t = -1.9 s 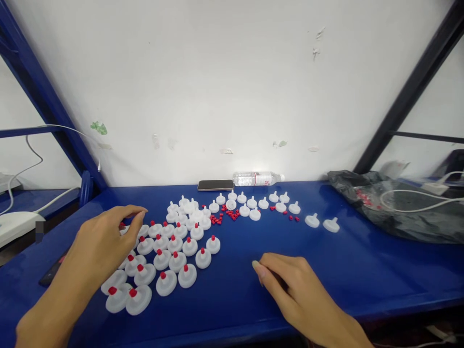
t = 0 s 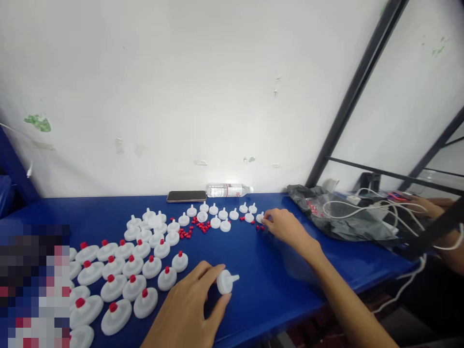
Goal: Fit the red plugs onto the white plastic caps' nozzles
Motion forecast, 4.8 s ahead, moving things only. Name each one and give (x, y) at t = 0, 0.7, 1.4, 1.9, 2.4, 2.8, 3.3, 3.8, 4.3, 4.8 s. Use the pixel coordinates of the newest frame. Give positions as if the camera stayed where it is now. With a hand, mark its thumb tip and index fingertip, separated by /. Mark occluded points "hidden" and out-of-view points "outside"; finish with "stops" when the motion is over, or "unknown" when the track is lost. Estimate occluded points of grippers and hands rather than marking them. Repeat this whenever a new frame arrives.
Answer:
white plastic nozzle cap: (225, 281) (219, 279) (222, 283) (223, 286) (218, 276) (225, 283) (227, 288) (227, 285) (166, 232) (104, 239)
small red plug: (262, 228) (250, 230) (228, 270) (227, 272) (231, 269) (238, 275) (239, 282) (240, 279) hidden hidden
left hand: (220, 288)/(227, 269) (218, 283)/(224, 264) (224, 286)/(225, 280) (226, 290)/(226, 285) (226, 281)/(223, 266) (234, 292)/(229, 268) (233, 297)/(233, 274) (234, 292)/(231, 266) (224, 290)/(233, 292) (223, 290)/(232, 294)
right hand: (264, 219)/(265, 225) (256, 232)/(251, 235) (227, 272)/(225, 274) (227, 274)/(225, 276) (230, 266)/(232, 274) (235, 265)/(249, 297) (236, 270)/(247, 299) (238, 268)/(253, 295) (175, 225)/(185, 233) (95, 231)/(110, 223)

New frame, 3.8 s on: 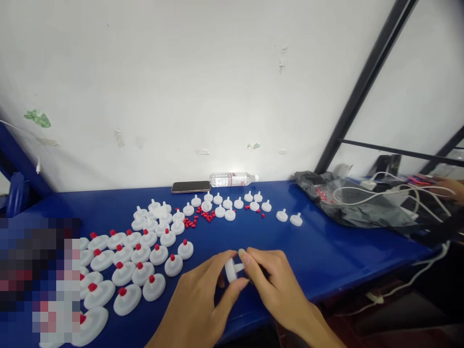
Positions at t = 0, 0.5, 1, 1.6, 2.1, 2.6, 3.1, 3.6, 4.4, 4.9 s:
white plastic nozzle cap: (232, 271) (169, 222) (114, 229) stops
white plastic nozzle cap: (140, 215) (140, 215) (137, 216) (132, 217) (229, 253) (229, 264) (229, 264) (230, 268) (229, 267) (232, 266)
small red plug: (244, 266) hidden hidden (109, 221) stops
small red plug: (263, 216) (263, 216) (263, 216) (263, 216) (263, 216) (263, 216) (256, 213) (231, 255) (240, 257) (242, 259)
left hand: (238, 278)/(236, 254) (229, 276)/(238, 277) (228, 276)/(237, 280) (228, 276)/(238, 277) (226, 262)/(215, 235) (224, 266)/(225, 257) (225, 269)/(231, 255) (227, 271)/(234, 267) (229, 271)/(231, 257) (235, 273)/(236, 253)
right hand: (241, 256)/(257, 281) (175, 214)/(186, 223) (102, 222)/(117, 214) (130, 203)/(144, 207) (231, 228)/(244, 238) (264, 206)/(268, 220) (258, 213)/(262, 226) (237, 252)/(240, 272) (238, 250)/(253, 269) (238, 253)/(253, 278)

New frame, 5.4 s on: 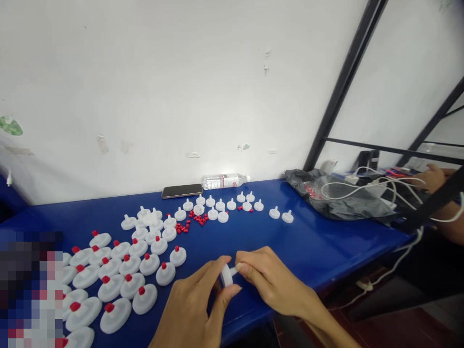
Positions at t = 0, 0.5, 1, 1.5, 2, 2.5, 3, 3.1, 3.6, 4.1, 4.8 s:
white plastic nozzle cap: (228, 275) (228, 272) (218, 271) (202, 255) (181, 257) stops
white plastic nozzle cap: (287, 217) (287, 217) (287, 217) (287, 217) (287, 217) (226, 277) (227, 276) (228, 274) (222, 273) (218, 270) (227, 272)
small red plug: (238, 269) (239, 265) (218, 264) (201, 250) (180, 250) stops
small red plug: (251, 211) (251, 211) (251, 211) (251, 211) (251, 211) (251, 211) (250, 211) (250, 210) hidden hidden (238, 257)
left hand: (231, 283)/(233, 263) (231, 279)/(233, 259) (214, 266)/(214, 252) (219, 277)/(221, 260) (210, 272)/(206, 256) (229, 279)/(232, 263) (225, 280)/(230, 258) (224, 279)/(230, 257) (217, 274)/(223, 258) (213, 272)/(218, 257) (225, 277)/(231, 262)
right hand: (234, 263)/(250, 280) (233, 257)/(250, 279) (236, 247)/(243, 275) (243, 233)/(247, 257) (286, 215)/(283, 213) (233, 271)/(230, 266) (251, 208)/(254, 209) (251, 209)/(253, 211) (240, 247)/(243, 248) (233, 287)/(231, 283) (233, 259)/(234, 257)

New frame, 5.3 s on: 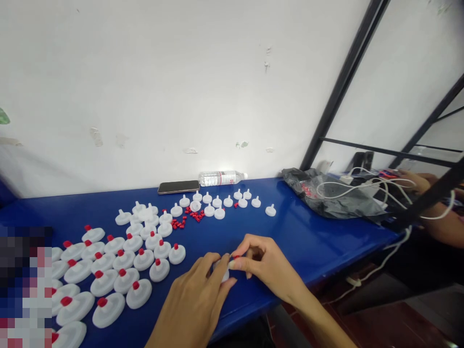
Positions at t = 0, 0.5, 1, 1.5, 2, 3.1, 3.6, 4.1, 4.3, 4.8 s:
white plastic nozzle cap: (225, 272) (227, 273) (224, 271) (225, 274) (223, 278) (113, 231) stops
white plastic nozzle cap: hidden hidden hidden hidden hidden hidden (128, 218) (211, 250) (214, 257) (218, 261)
small red plug: (236, 257) (236, 260) (237, 263) (236, 264) (232, 270) hidden (109, 222) stops
left hand: (227, 275)/(231, 257) (226, 277)/(231, 259) (223, 274)/(225, 260) (226, 279)/(227, 268) (230, 281)/(230, 262) (225, 284)/(237, 290) (223, 279)/(235, 286) (216, 257)/(210, 241) (218, 261)/(217, 255) (222, 263)/(220, 258)
right hand: (228, 263)/(234, 261) (227, 268)/(235, 265) (233, 251)/(248, 279) (234, 258)/(249, 279) (236, 268)/(245, 284) (105, 226)/(124, 220) (124, 212)/(132, 214) (212, 246)/(214, 249) (202, 227)/(203, 228) (197, 223)/(197, 219)

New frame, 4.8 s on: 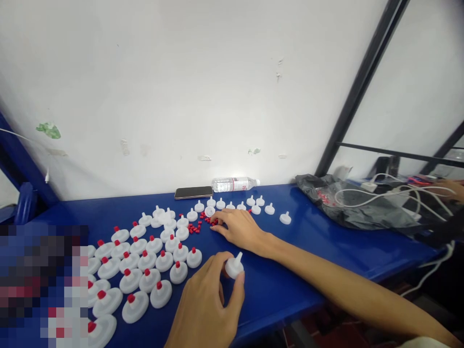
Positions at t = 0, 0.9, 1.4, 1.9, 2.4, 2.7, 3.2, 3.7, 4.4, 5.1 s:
white plastic nozzle cap: (234, 267) (227, 257) (222, 255) (221, 260) (217, 259) (213, 258) (212, 259) (219, 244) stops
white plastic nozzle cap: (224, 216) (224, 216) (224, 216) (224, 216) (224, 216) (224, 216) (224, 216) (224, 216) (224, 216) (223, 237)
small red plug: (213, 223) (215, 222) (226, 243) (226, 247) (222, 247) (219, 247) (218, 251) (220, 234) (218, 239) (218, 239)
left hand: (238, 269)/(236, 264) (230, 258)/(231, 258) (225, 255)/(223, 247) (228, 259)/(221, 258) (220, 261)/(214, 241) (217, 257)/(209, 232) (218, 262)/(215, 243) (225, 258)/(210, 238) (229, 271)/(224, 299) (223, 268)/(224, 279)
right hand: (212, 228)/(212, 224) (217, 230)/(214, 225) (228, 255)/(222, 246) (227, 252)/(225, 248) (213, 239)/(231, 250) (212, 239)/(223, 255) (211, 247)/(209, 258) (218, 228)/(239, 242) (227, 212)/(224, 208) (219, 233)/(225, 228)

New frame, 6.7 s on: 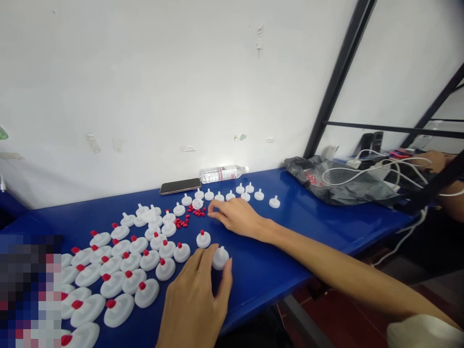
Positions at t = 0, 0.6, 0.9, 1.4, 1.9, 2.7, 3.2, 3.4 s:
white plastic nozzle cap: (220, 257) (215, 260) (216, 261) (215, 260) (206, 255) (196, 256) stops
small red plug: (210, 213) (216, 243) (217, 245) (216, 245) (216, 240) (205, 248) hidden hidden
left hand: (225, 257)/(221, 248) (223, 257)/(217, 260) (224, 258)/(216, 261) (222, 256)/(213, 261) (214, 253)/(199, 249) (206, 249)/(198, 260) (204, 249)/(197, 259) (202, 246)/(198, 256)
right hand: (212, 213)/(210, 213) (220, 247)/(218, 243) (222, 252)/(219, 245) (217, 251)/(216, 247) (209, 240)/(227, 249) (199, 243)/(217, 253) (199, 243)/(216, 257) (196, 250)/(217, 259)

